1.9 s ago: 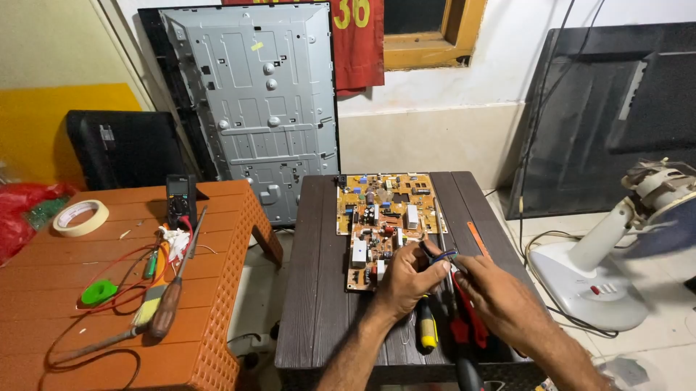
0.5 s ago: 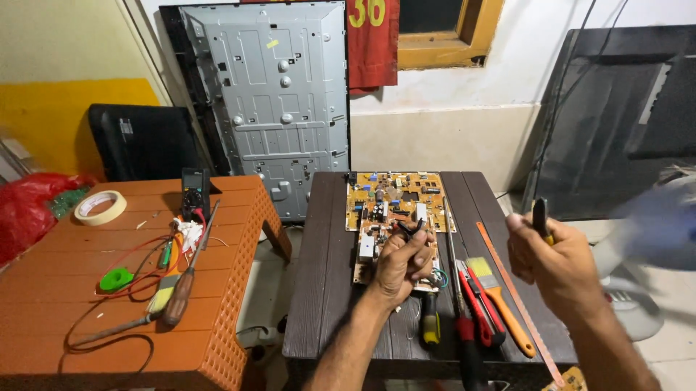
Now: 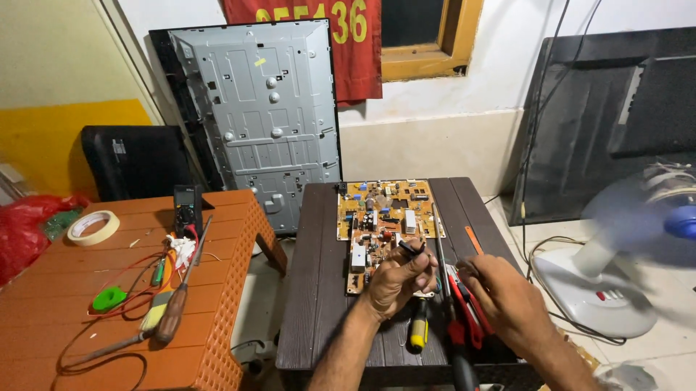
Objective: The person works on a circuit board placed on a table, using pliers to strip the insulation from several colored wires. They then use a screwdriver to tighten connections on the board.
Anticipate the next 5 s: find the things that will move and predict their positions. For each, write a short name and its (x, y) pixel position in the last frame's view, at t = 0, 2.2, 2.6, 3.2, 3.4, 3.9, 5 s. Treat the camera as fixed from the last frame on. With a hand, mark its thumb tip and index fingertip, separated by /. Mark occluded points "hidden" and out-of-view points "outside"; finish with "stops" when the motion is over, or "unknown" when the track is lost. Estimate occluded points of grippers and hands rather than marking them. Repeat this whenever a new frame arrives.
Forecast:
red utility knife: (465, 310) (465, 310) (465, 310) (465, 310) (465, 310) (465, 295) (437, 228)
black cable with colored wires: (417, 308) (417, 308) (417, 308) (417, 308) (417, 308) (418, 319) (406, 238)
short black cable offcut: (411, 249) outside hidden hidden hidden hidden hidden
left hand: (426, 260)/(423, 263) outside (167, 292)/(166, 300) (153, 298)/(144, 297) (285, 318)/(284, 303) (418, 333)/(402, 341) (422, 245)/(420, 258)

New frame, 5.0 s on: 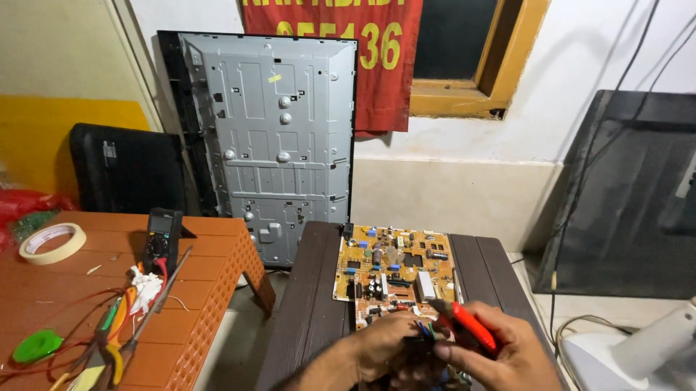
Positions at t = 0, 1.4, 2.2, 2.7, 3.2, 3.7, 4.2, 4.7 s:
red utility knife: (468, 325) (478, 311) (463, 324) (464, 337) (465, 349) stops
brown circuit board with silver heatsinks: (394, 307) (394, 307) (396, 321) (393, 322) (395, 330) stops
orange hacksaw blade: hidden hidden (525, 310) (518, 304) (507, 304) (507, 307) stops
left hand: (442, 336)/(438, 353) (439, 312)/(432, 318) (442, 328)/(426, 333) (434, 328)/(431, 334) (438, 339)/(437, 346) (438, 336)/(441, 340) stops
right hand: (441, 347)/(445, 330) (489, 293)/(475, 271) (451, 323)/(450, 337) (441, 348)/(451, 346) (437, 358)/(453, 357) (436, 354)/(466, 356) (437, 355)/(464, 357) (438, 356)/(458, 357)

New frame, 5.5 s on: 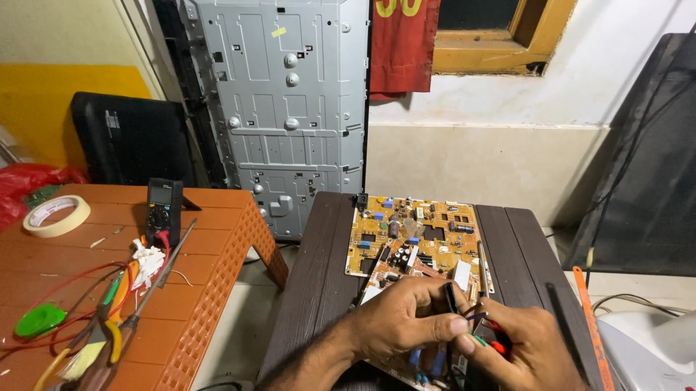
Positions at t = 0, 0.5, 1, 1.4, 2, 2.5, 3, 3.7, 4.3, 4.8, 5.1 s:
red utility knife: (496, 336) (492, 329) (492, 327) (493, 320) (489, 315) (489, 316) (488, 315) (507, 310) (502, 312) (511, 345) (512, 345)
black cable with colored wires: (454, 328) (449, 325) (447, 326) (450, 319) (453, 314) (451, 311) (452, 311) (453, 313) (451, 317) (460, 328) (463, 329)
orange hacksaw blade: (593, 326) (583, 326) (582, 324) (580, 326) (575, 327) (573, 329) (574, 329) (583, 326) (577, 326) (542, 287) (534, 285)
left hand: (465, 322)/(464, 325) (461, 321)/(458, 324) (457, 328)/(457, 324) (463, 316)/(458, 312) (460, 306)/(454, 300) (461, 302)/(455, 300) (461, 301)/(455, 299) (461, 293)/(454, 295) (465, 304)/(452, 307) (463, 317)/(458, 317) (459, 320)/(459, 318)
right hand: (460, 337)/(483, 346) (459, 335)/(481, 338) (462, 334)/(482, 339) (463, 326)/(478, 328) (458, 322)/(488, 329) (454, 324)/(486, 329) (454, 322)/(486, 329) (466, 306)/(502, 322) (492, 293)/(493, 320) (487, 304)/(482, 316) (482, 311)/(481, 318)

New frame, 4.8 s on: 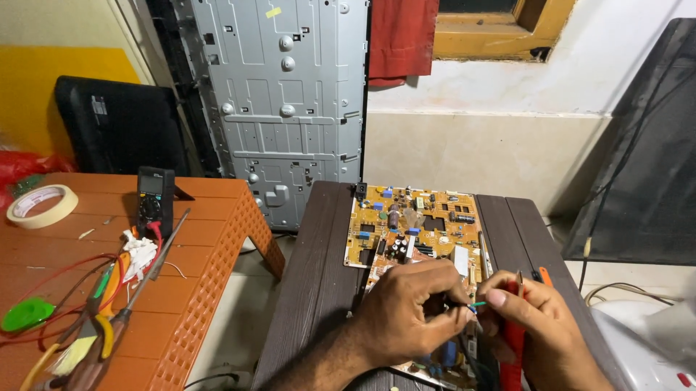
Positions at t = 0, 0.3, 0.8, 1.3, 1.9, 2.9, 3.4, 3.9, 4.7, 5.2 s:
red utility knife: (513, 337) (515, 337) (521, 335) (524, 324) (509, 338) (509, 345) stops
black cable with colored wires: (463, 320) (466, 321) (472, 317) (471, 314) (480, 313) (475, 318) (476, 320) (477, 323) stops
orange hacksaw blade: (546, 278) (538, 276) hidden hidden (528, 276) (543, 285) (538, 283) (552, 291) (541, 286) (566, 303)
left hand: (466, 309)/(461, 310) (462, 313)/(462, 311) (476, 312)/(471, 290) (480, 318)/(483, 316) (478, 313)/(480, 303) (447, 305)/(458, 314) (454, 307)/(462, 310) (451, 309)/(460, 314) (451, 310)/(453, 321) (447, 315)/(456, 322)
right hand: (489, 295)/(484, 308) (484, 302)/(483, 309) (493, 301)/(489, 306) (502, 288)/(496, 287) (494, 282)/(487, 306) (485, 296)/(493, 326) (482, 297)/(475, 319) (485, 296)/(484, 329) (482, 297)/(493, 330) (481, 301)/(496, 331)

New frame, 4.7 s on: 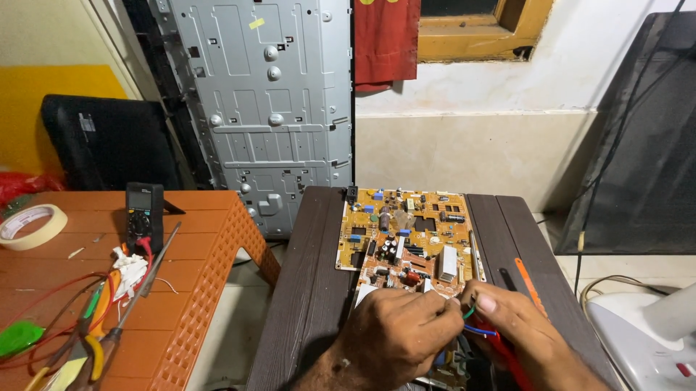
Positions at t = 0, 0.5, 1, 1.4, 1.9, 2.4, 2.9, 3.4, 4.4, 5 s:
red utility knife: (503, 350) (502, 348) (499, 347) (497, 345) (496, 344) (503, 325) (498, 323) (505, 303) (512, 314) (489, 309)
black cable with colored wires: (468, 327) (467, 331) (466, 330) (462, 329) (458, 324) (454, 313) (446, 311) (444, 309) (449, 312) (435, 321)
orange hacksaw blade: (530, 285) (556, 300) (559, 301) (562, 303) (563, 303) (523, 273) (551, 284) (537, 270) (532, 270) (554, 307)
left hand: (441, 313)/(443, 325) (437, 318)/(446, 325) (446, 310)/(446, 324) (446, 307)/(450, 316) (446, 307)/(447, 311) (455, 300)/(449, 288) (445, 292)/(456, 312) (447, 295)/(456, 319) (457, 295)/(444, 311) (449, 297)/(445, 318)
right hand: (472, 299)/(485, 331) (471, 302)/(488, 332) (488, 314)/(474, 312) (482, 308)/(464, 325) (468, 300)/(486, 344) (485, 275)/(497, 321) (487, 282)/(486, 312) (472, 303)/(470, 294) (472, 307)/(477, 315) (459, 315)/(460, 315)

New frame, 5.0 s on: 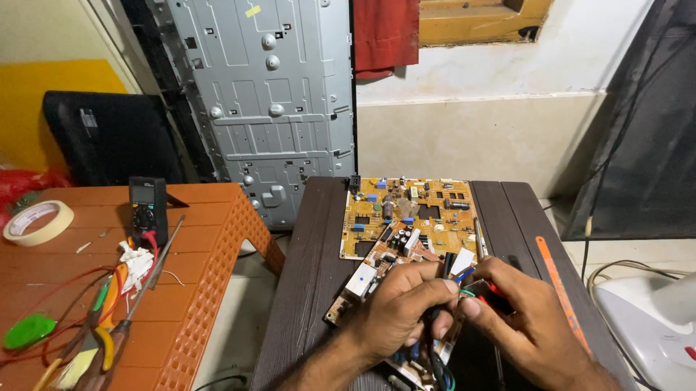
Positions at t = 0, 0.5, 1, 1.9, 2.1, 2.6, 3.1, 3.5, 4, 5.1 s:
red utility knife: (495, 294) (485, 295) (498, 321) (487, 311) (488, 311) (489, 314) (493, 319) (494, 321) (495, 305) (479, 316)
black cable with colored wires: (440, 307) (439, 310) (441, 312) (435, 320) (432, 320) (431, 321) (432, 324) (431, 323) (431, 317) (410, 335)
orange hacksaw blade: (561, 291) (550, 287) (543, 274) (554, 286) (550, 286) (552, 286) (562, 288) (564, 288) (551, 258) (541, 259)
left hand: (454, 284)/(450, 304) (457, 290)/(454, 313) (464, 286)/(456, 306) (462, 301)/(448, 325) (462, 302)/(448, 325) (463, 303)/(448, 326) (464, 306)/(450, 328) (463, 305)/(449, 328) (461, 294)/(457, 315) (451, 307)/(436, 325)
right hand: (464, 301)/(466, 301) (481, 293)/(486, 314) (476, 284)/(449, 330) (459, 322)/(485, 324) (459, 324)/(480, 325) (457, 326)/(475, 326) (458, 329)/(483, 328) (457, 331)/(492, 329) (465, 313)/(499, 319) (448, 327)/(476, 317)

